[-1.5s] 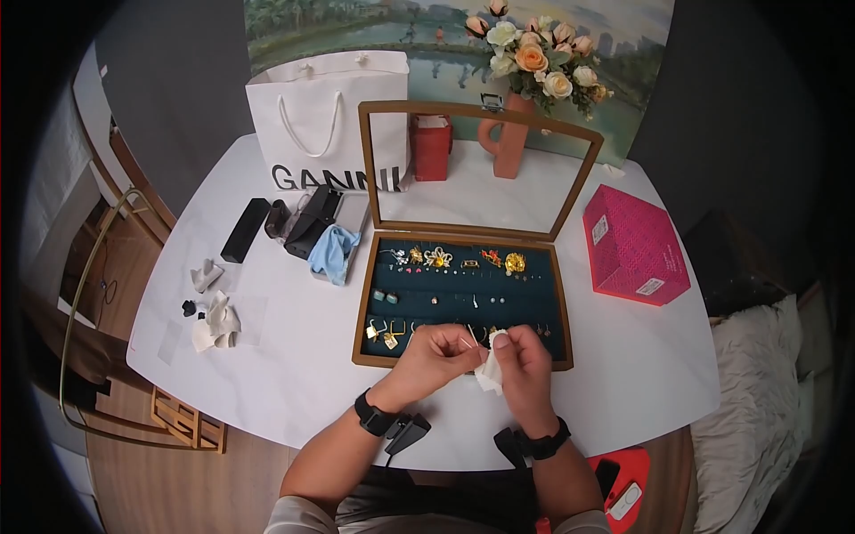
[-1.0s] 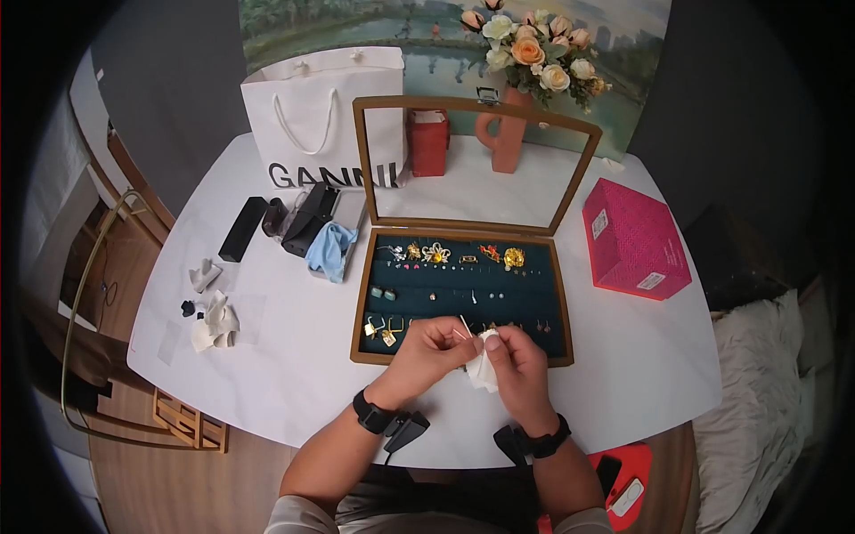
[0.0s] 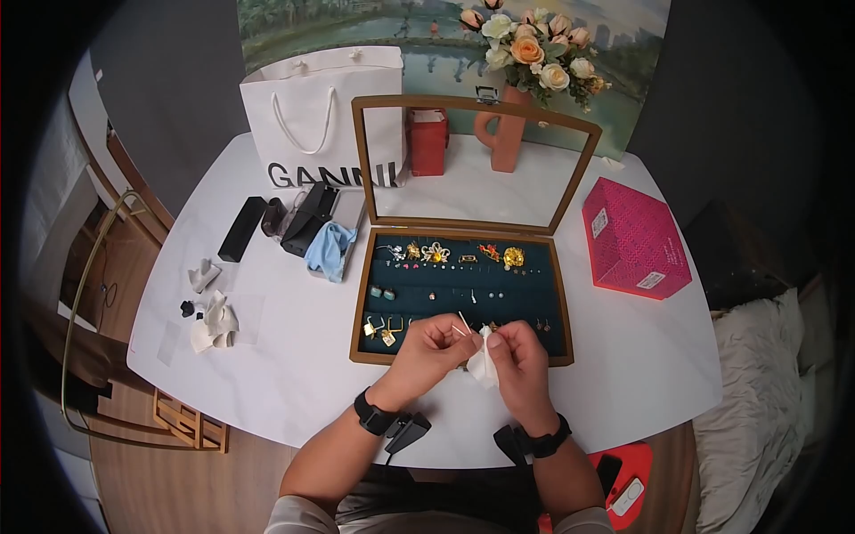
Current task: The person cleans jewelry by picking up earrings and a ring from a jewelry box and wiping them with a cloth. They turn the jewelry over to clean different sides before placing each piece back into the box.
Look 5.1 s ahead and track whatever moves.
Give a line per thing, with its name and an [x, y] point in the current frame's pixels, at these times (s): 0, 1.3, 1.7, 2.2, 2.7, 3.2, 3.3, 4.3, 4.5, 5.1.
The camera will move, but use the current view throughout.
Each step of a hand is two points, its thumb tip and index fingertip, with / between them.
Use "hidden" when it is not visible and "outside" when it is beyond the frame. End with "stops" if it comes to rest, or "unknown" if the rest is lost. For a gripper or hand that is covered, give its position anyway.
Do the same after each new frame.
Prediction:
white cleaning cloth: [482, 360] [478, 365] [479, 364] [486, 362] [476, 368] [486, 374] stops
right hand: [492, 337]/[493, 342] [486, 341]/[486, 356] [487, 340]/[487, 354] [495, 334]/[493, 346] [480, 344]/[484, 357] [489, 345]/[494, 358] stops

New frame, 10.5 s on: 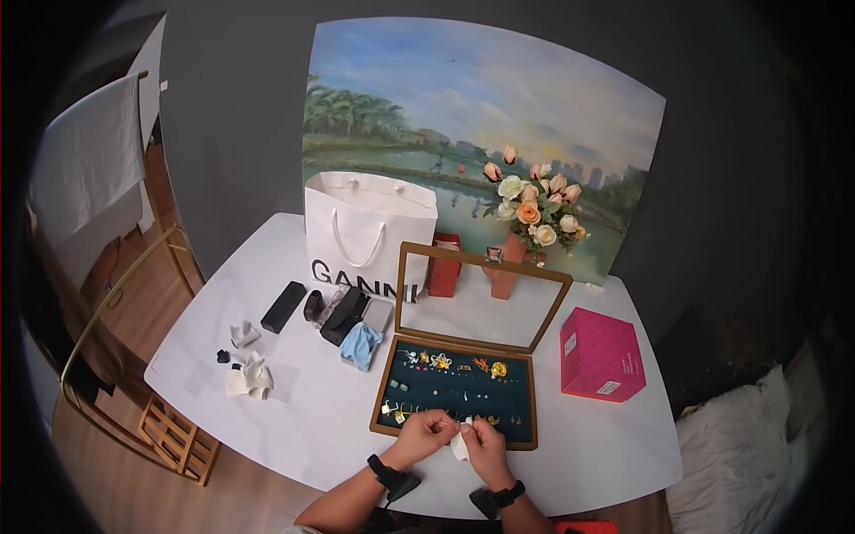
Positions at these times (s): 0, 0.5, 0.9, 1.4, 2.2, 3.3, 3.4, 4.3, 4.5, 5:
white cleaning cloth: [460, 445] [460, 445] [459, 445] [453, 428] [465, 426] stops
left hand: [456, 428]/[453, 431] [457, 428]/[454, 432] [457, 428]/[453, 432] [450, 416]/[448, 420] [466, 408]/[466, 410] [467, 412]/[468, 403] [467, 415]/[467, 409] [464, 418]/[462, 422] stops
right hand: [465, 427]/[465, 436] [464, 428]/[466, 436] [464, 429]/[465, 435] [458, 409]/[459, 418] [475, 409]/[471, 420] [474, 409]/[471, 422] stops

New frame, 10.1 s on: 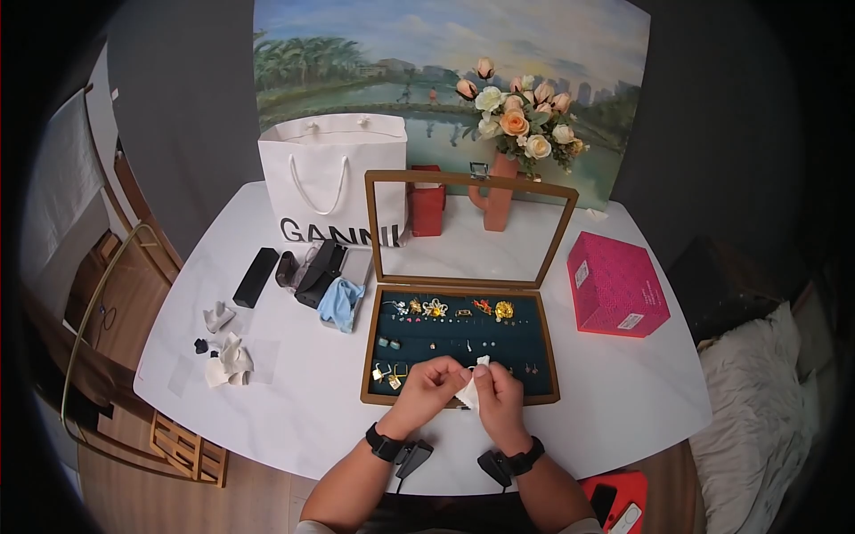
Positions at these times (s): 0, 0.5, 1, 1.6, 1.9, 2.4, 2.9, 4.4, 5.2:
white cleaning cloth: [469, 388] [472, 388] [471, 387] [472, 389] [472, 389] [475, 385] [479, 383] [502, 374] [504, 372]
silver hoop earring: [472, 371] [471, 371] [470, 369] [472, 377] [472, 374] [474, 374] [469, 366] [435, 359] hidden
left hand: [466, 374]/[468, 380] [466, 375]/[468, 381] [465, 374]/[466, 379] [468, 380]/[466, 387] [468, 377]/[467, 384] [468, 378]/[469, 383] [462, 371]/[463, 374] [431, 360]/[424, 358] [445, 370]/[449, 367]
right hand: [477, 368]/[479, 384] [481, 366]/[483, 382] [482, 365]/[483, 382] [479, 366]/[482, 384] [478, 367]/[481, 385] [485, 364]/[484, 382] [492, 360]/[486, 380] [518, 352]/[505, 368] [519, 353]/[507, 370]

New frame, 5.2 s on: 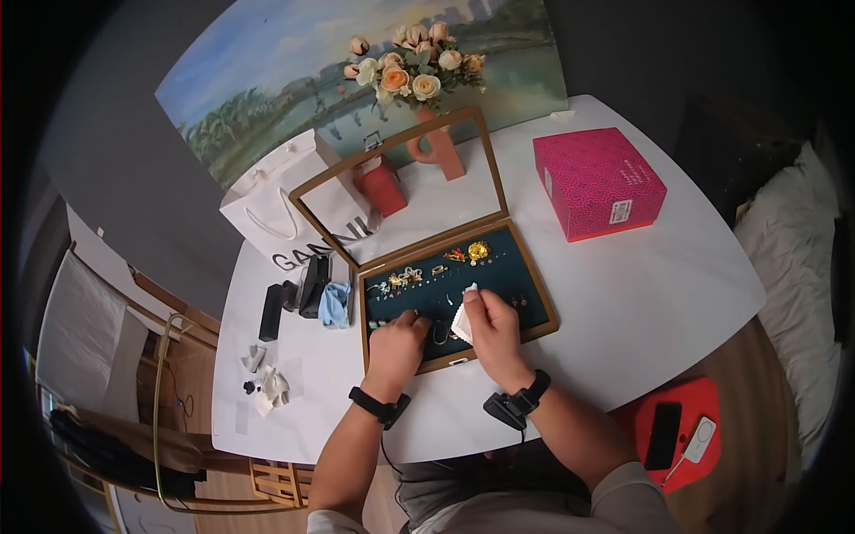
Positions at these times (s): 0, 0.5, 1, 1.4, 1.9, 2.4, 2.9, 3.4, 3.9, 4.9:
white cleaning cloth: [462, 318] [462, 319] [449, 328] [444, 342] [446, 332] [427, 334] [428, 330] [436, 328] [436, 327] [439, 334]
left hand: [421, 332]/[425, 328] [420, 348]/[425, 342] [422, 344]/[420, 337] [436, 335]/[440, 329] [438, 320]/[437, 322] [417, 322]/[420, 325] [419, 322]/[422, 326] [422, 323]/[423, 326] [423, 322]/[423, 327] [441, 339]/[434, 309]
right hand: [468, 294]/[469, 315] [467, 295]/[470, 316] [455, 303]/[456, 324] [443, 316]/[442, 331] [446, 311]/[451, 324] [417, 345]/[423, 327] [422, 344]/[425, 341] [444, 317]/[450, 328] [442, 316]/[451, 328] [439, 318]/[443, 329]

